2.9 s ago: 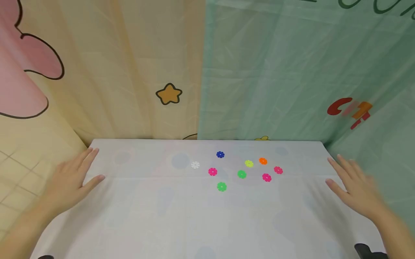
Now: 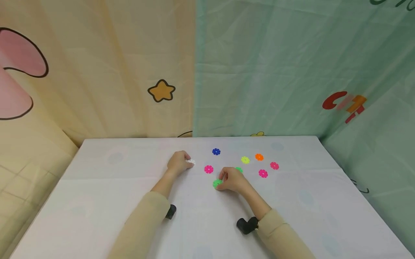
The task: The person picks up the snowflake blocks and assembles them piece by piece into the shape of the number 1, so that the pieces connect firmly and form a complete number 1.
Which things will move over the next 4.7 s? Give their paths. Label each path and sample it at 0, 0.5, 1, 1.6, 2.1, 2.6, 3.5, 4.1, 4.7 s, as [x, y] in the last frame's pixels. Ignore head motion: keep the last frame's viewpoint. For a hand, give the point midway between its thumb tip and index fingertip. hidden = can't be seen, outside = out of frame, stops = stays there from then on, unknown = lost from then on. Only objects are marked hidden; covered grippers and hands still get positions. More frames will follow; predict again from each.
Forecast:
white snowflake block: [191, 163] [192, 162] [192, 164] [192, 170] [199, 184] [204, 190] [206, 193] [205, 193] [206, 197]
green snowflake block: [217, 184] [216, 185] [216, 184] [218, 182] [217, 178] [214, 181] [210, 183] [208, 184] [208, 188]
left hand: [189, 163] [193, 164] [191, 166] [191, 170] [199, 184] [205, 190] [205, 191] [204, 190] [206, 193]
right hand: [217, 185] [215, 184] [216, 184] [218, 180] [217, 177] [213, 180] [210, 184] [209, 184] [209, 188]

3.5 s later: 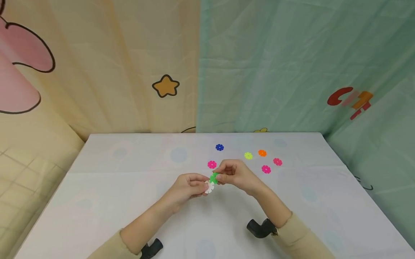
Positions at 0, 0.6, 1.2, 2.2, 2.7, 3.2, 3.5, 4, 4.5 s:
white snowflake block: [209, 187] [209, 187] [210, 192] [213, 189] [210, 191] [210, 194] [210, 194] [207, 194] [204, 194]
right hand: [213, 179] [212, 179] [213, 183] [215, 177] [214, 179] [212, 181] [213, 178] [216, 170] [214, 161]

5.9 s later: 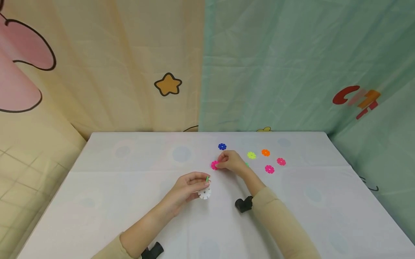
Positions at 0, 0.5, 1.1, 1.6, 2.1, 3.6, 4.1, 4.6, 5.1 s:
green snowflake block: [207, 179] [207, 179] [208, 180] [208, 182] [209, 185] [208, 184] [207, 184] [206, 187] [207, 189]
pink snowflake block: [215, 165] [214, 166] [210, 171] [209, 173] [211, 176] [209, 176] [207, 175] [207, 177] [207, 179]
right hand: [216, 164] [214, 165] [209, 168] [209, 171] [210, 175] [208, 175] [208, 173] [208, 174] [209, 177]

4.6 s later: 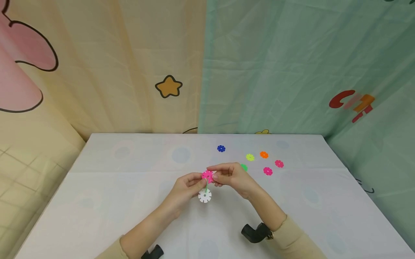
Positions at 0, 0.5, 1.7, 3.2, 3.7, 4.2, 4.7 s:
white snowflake block: [205, 196] [205, 199] [201, 199] [198, 195] [196, 196] [197, 196] [199, 198]
blue snowflake block: [221, 148] [221, 148] [221, 148] [219, 149] [216, 154] [211, 161] [211, 167]
right hand: [208, 175] [208, 178] [236, 157] [219, 150] [215, 152] [211, 159] [211, 165]

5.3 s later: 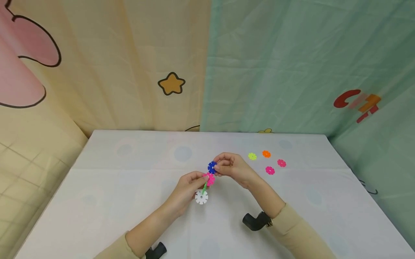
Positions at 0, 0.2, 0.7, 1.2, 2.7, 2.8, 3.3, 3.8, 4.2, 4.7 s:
white snowflake block: [201, 197] [201, 197] [200, 198] [197, 197] [196, 203] [196, 204] [196, 205] [196, 204] [198, 212] [202, 215]
green snowflake block: [205, 188] [205, 188] [204, 189] [201, 188] [199, 194] [200, 195] [199, 196] [201, 195] [202, 201] [206, 205]
pink snowflake block: [209, 179] [211, 180] [210, 181] [208, 181] [206, 186] [206, 187] [206, 188] [208, 188] [208, 192] [211, 195]
blue snowflake block: [213, 168] [213, 168] [212, 170] [212, 171] [208, 175] [207, 176] [208, 177] [211, 178] [211, 180] [215, 181]
left hand: [208, 180] [208, 180] [208, 181] [206, 179] [204, 184] [203, 184] [204, 186] [206, 185] [210, 185] [214, 187]
right hand: [212, 167] [213, 168] [212, 171] [212, 171] [208, 175] [207, 176] [208, 177] [212, 178] stops

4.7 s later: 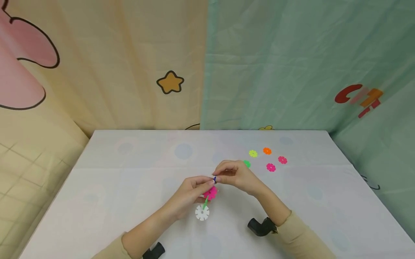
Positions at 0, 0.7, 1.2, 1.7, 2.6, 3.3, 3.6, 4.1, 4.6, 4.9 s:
green snowflake block: [246, 164] [246, 164] [246, 164] [246, 164] [244, 164] [230, 163] [225, 164] [215, 169] [212, 170] [212, 172]
right hand: [213, 179] [237, 165] [251, 160] [248, 162] [243, 164] [230, 161] [224, 162] [214, 166] [213, 169] [212, 171]

